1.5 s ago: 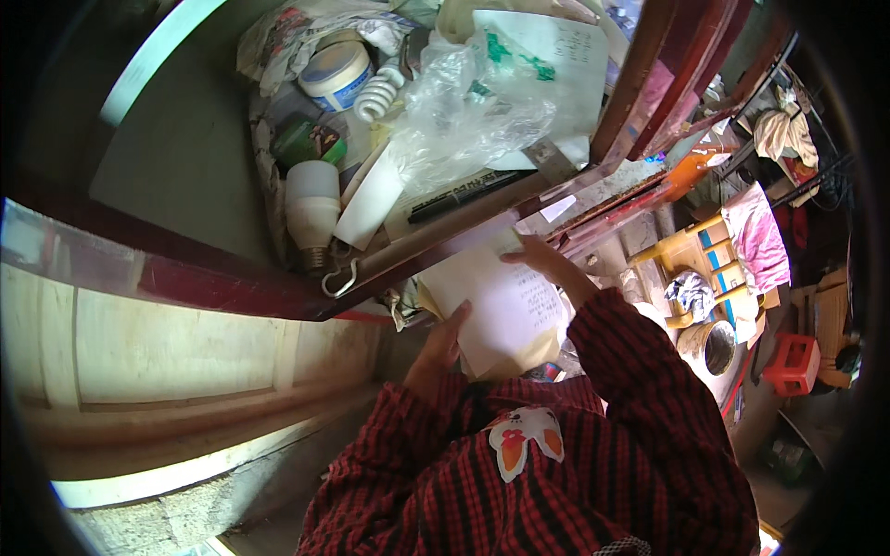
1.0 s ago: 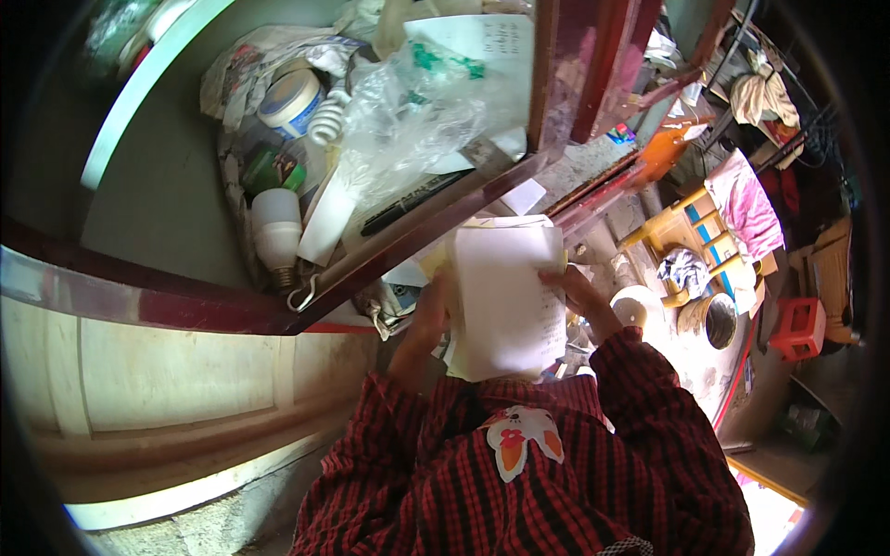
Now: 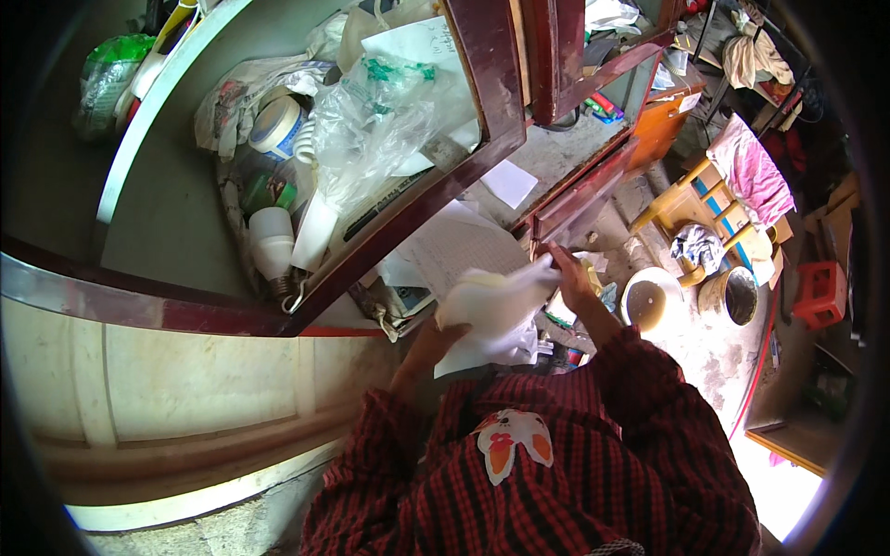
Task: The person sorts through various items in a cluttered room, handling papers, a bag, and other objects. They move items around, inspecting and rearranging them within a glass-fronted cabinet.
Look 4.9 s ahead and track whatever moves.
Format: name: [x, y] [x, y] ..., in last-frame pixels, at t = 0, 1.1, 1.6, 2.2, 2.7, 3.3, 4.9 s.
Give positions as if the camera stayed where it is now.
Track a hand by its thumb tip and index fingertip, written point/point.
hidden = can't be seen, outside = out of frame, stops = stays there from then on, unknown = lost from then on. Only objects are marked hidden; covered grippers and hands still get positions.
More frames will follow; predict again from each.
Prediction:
stack of handwritten papers: [494, 303] [456, 312] [522, 285] [550, 308] [576, 310] [576, 307] [597, 306]
lined form sheet: [456, 247] [577, 209] hidden hidden hidden hidden hidden
creased sheet with red print: hidden hidden [417, 245] [417, 245] [422, 241] [446, 244] [565, 201]
left hand: [470, 322]/[468, 303] [411, 295]/[426, 287] [482, 278]/[486, 264] [517, 295]/[513, 277] [391, 272]/[401, 276] [405, 248]/[400, 235] [385, 241]/[380, 232]
right hand: [552, 247]/[536, 252] [608, 248]/[606, 233] [585, 291]/[570, 282] [614, 311]/[589, 295] [609, 323]/[607, 306] [613, 320]/[611, 299] [625, 321]/[622, 306]

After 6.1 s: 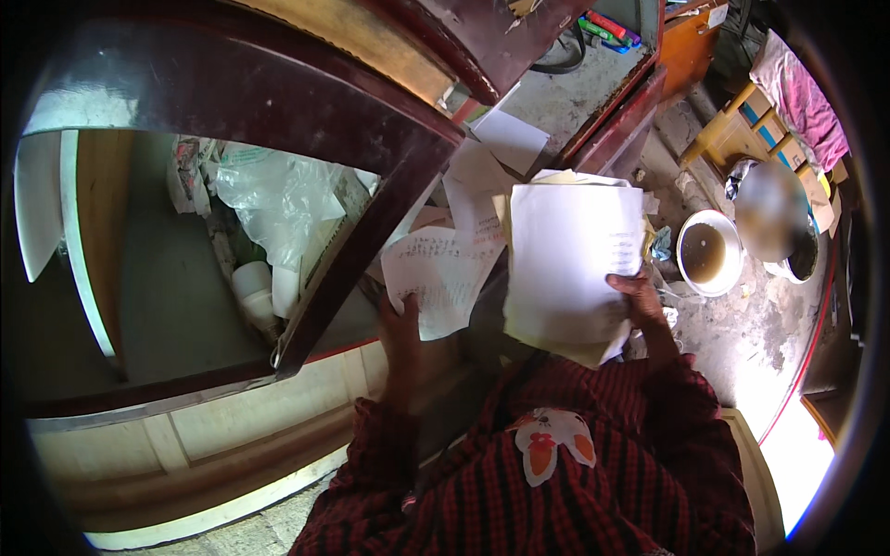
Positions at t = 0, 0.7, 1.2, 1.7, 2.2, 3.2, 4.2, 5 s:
stack of handwritten papers: [573, 267] [563, 356] [555, 353] [561, 390] [561, 406] [585, 315] [620, 317] [651, 266]
creased sheet with red print: [477, 188] [477, 188] [477, 188] [477, 188] [477, 188] [477, 188] [555, 187] hidden
densely handwritten sheet: [438, 278] [502, 265] [565, 262] [550, 243] [558, 240] hidden hidden hidden
left hand: [411, 296]/[400, 287] [491, 254]/[496, 239] [505, 247]/[521, 238] [494, 258]/[496, 225] [502, 234]/[513, 227] [523, 253]/[532, 242] [536, 178]/[534, 161] [557, 233]/[600, 215]
right hand: [610, 281]/[611, 258] [634, 366]/[619, 342] [622, 371]/[607, 344] [626, 406]/[606, 388] [626, 417]/[608, 401] [619, 332]/[617, 304] [667, 342]/[666, 296] [699, 291]/[694, 254]

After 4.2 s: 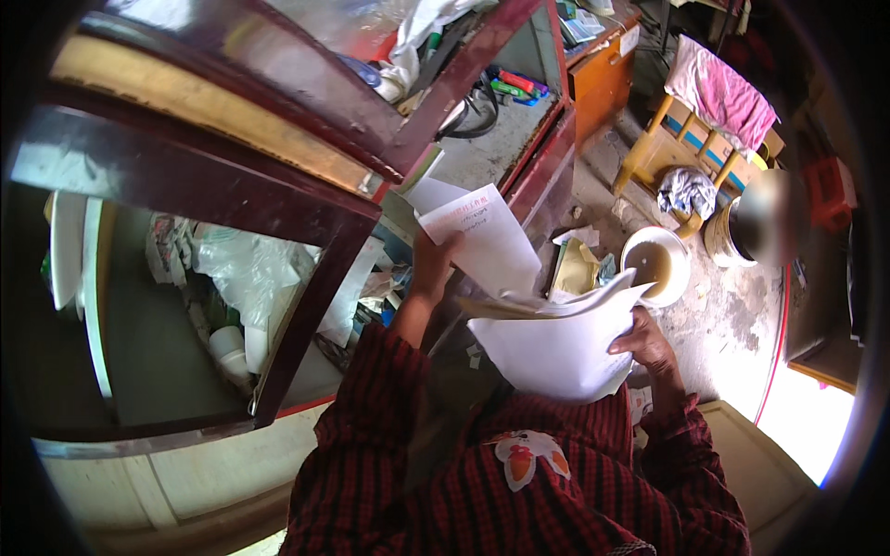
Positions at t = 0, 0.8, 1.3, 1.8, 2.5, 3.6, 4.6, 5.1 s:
stack of handwritten papers: [556, 341] [574, 289] [544, 317] [583, 331] [554, 364] [543, 329] [563, 344] [562, 345]
thin white paper sheet: [349, 292] [349, 292] [349, 292] [358, 269] [367, 276] hidden hidden hidden
bunch of black pens: hidden [367, 327] [367, 327] [367, 327] [367, 327] [367, 327] [367, 327] [351, 307]
left hand: [462, 234]/[460, 219] [470, 275]/[506, 254] [486, 313]/[497, 303] [371, 277]/[341, 262] [370, 305]/[360, 284] [511, 353]/[512, 321] [296, 289]/[303, 287] [370, 309]/[355, 318]
right hand: [606, 352]/[597, 313] [623, 299]/[615, 269] [594, 315]/[584, 290] [615, 346]/[612, 328] [595, 365]/[584, 337] [592, 322]/[586, 290] [597, 362]/[592, 333] [596, 364]/[592, 335]

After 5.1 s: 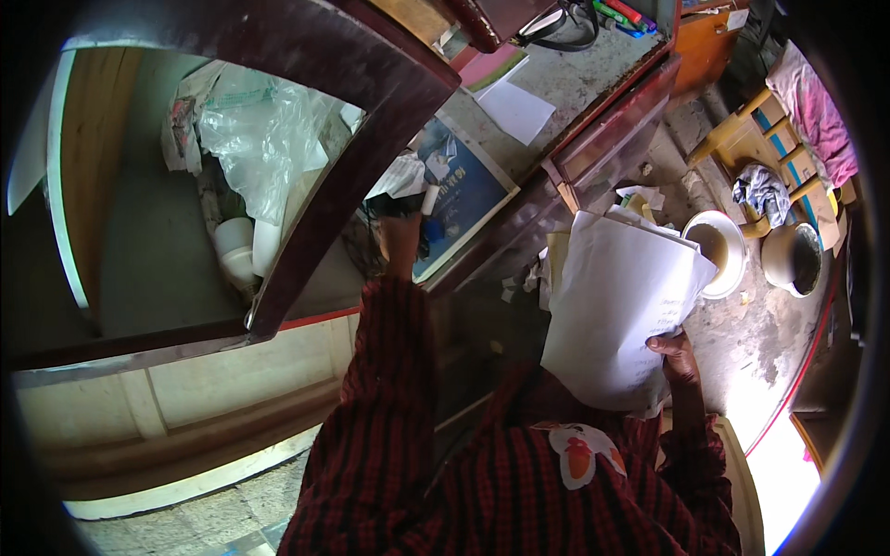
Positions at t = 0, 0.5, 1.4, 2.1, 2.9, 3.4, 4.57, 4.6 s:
stack of handwritten papers: [619, 309] [615, 316] [632, 318] [649, 320] [621, 321] [623, 324] [619, 335] [616, 334]
bunch of black pens: [395, 208] [405, 254] [498, 102] [435, 96] [442, 95] hidden hidden hidden
left hand: [414, 215]/[396, 221] [403, 225]/[404, 231] [504, 123]/[502, 131] [432, 95]/[437, 103] [420, 82]/[419, 81] [424, 79]/[429, 83] [427, 66]/[431, 74] [427, 65]/[433, 73]
right hand: [650, 342]/[651, 308] [643, 347]/[646, 313] [650, 356]/[654, 319] [664, 362]/[668, 327] [641, 360]/[646, 327] [642, 359]/[647, 327] [633, 367]/[639, 338] [631, 367]/[637, 338]

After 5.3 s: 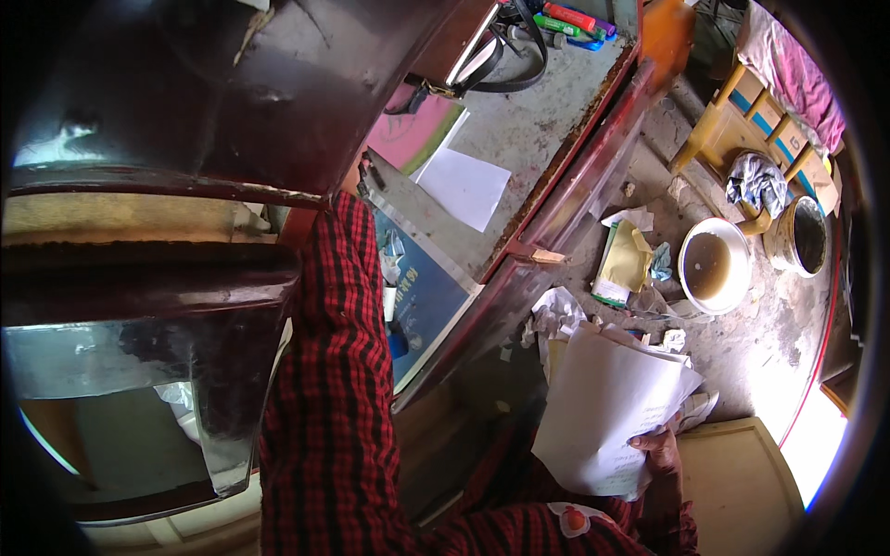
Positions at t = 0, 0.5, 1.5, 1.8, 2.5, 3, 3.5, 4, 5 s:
stack of handwritten papers: [612, 411] [638, 398] [683, 382] [672, 393] [471, 427] [530, 440] [528, 435] [536, 427] [523, 426]
bunch of black pens: [371, 172] [472, 205] [499, 369] [533, 393] hidden hidden hidden hidden hidden
small white paper slip: [464, 186] [458, 181] [555, 333] [500, 382] [407, 449] [503, 501] [509, 497] [511, 490] [498, 496]
small blue lighter: [396, 341] [396, 341] [396, 341] [396, 341] [396, 341] [396, 341] [399, 354] [479, 193] hidden
small white tube with green tip: [389, 303] [389, 303] [389, 303] [389, 303] [389, 303] [394, 278] [395, 346] [487, 185] hidden
left hand: [357, 140]/[359, 150] [478, 220]/[463, 200] [512, 344]/[514, 338] [539, 345]/[547, 349] [444, 457]/[447, 426] [534, 483]/[526, 468] [540, 475]/[531, 461] [540, 471]/[537, 455] [528, 473]/[524, 456]
right hand: [632, 445]/[638, 405] [661, 441]/[666, 396] [710, 425]/[719, 375] [710, 441]/[714, 353] [493, 414]/[488, 394] [409, 268]/[388, 271] [408, 331]/[390, 350] [483, 199]/[480, 184] [544, 3]/outside

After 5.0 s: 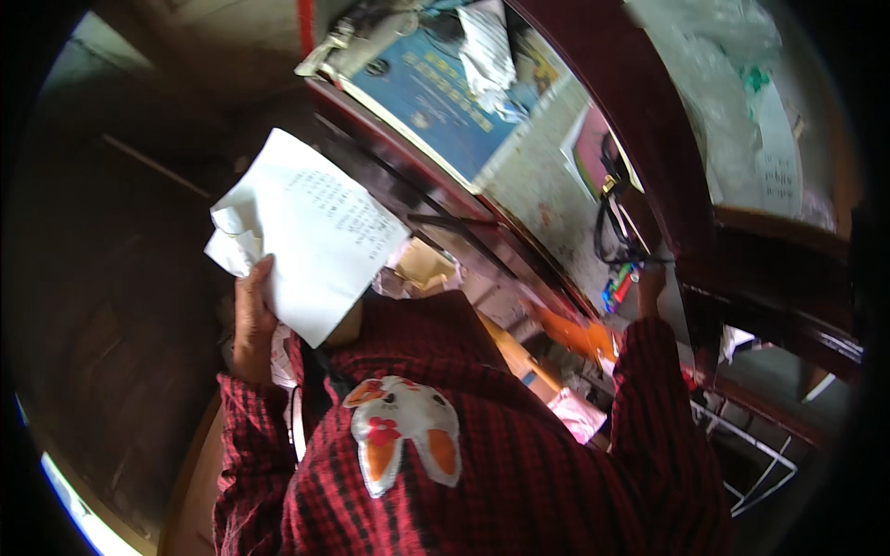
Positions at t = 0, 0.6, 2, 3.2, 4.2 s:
stack of handwritten papers: [313, 234] [309, 229] [235, 231] [247, 235] [234, 246]
small white paper slip: [234, 242] [238, 241] [184, 267] [198, 268] [187, 282]
black wired mouse: [444, 25] [444, 25] [450, 16] [476, 75] [476, 75]
left hand: [267, 262]/[271, 242] [273, 259]/[274, 238] [217, 268]/[207, 255] [232, 271]/[223, 255] [217, 281]/[211, 270]
right hand: [633, 264]/[645, 262] [481, 48]/[525, 18] [438, 29]/outside [481, 188]/[467, 179] [525, 35]/[538, 10]

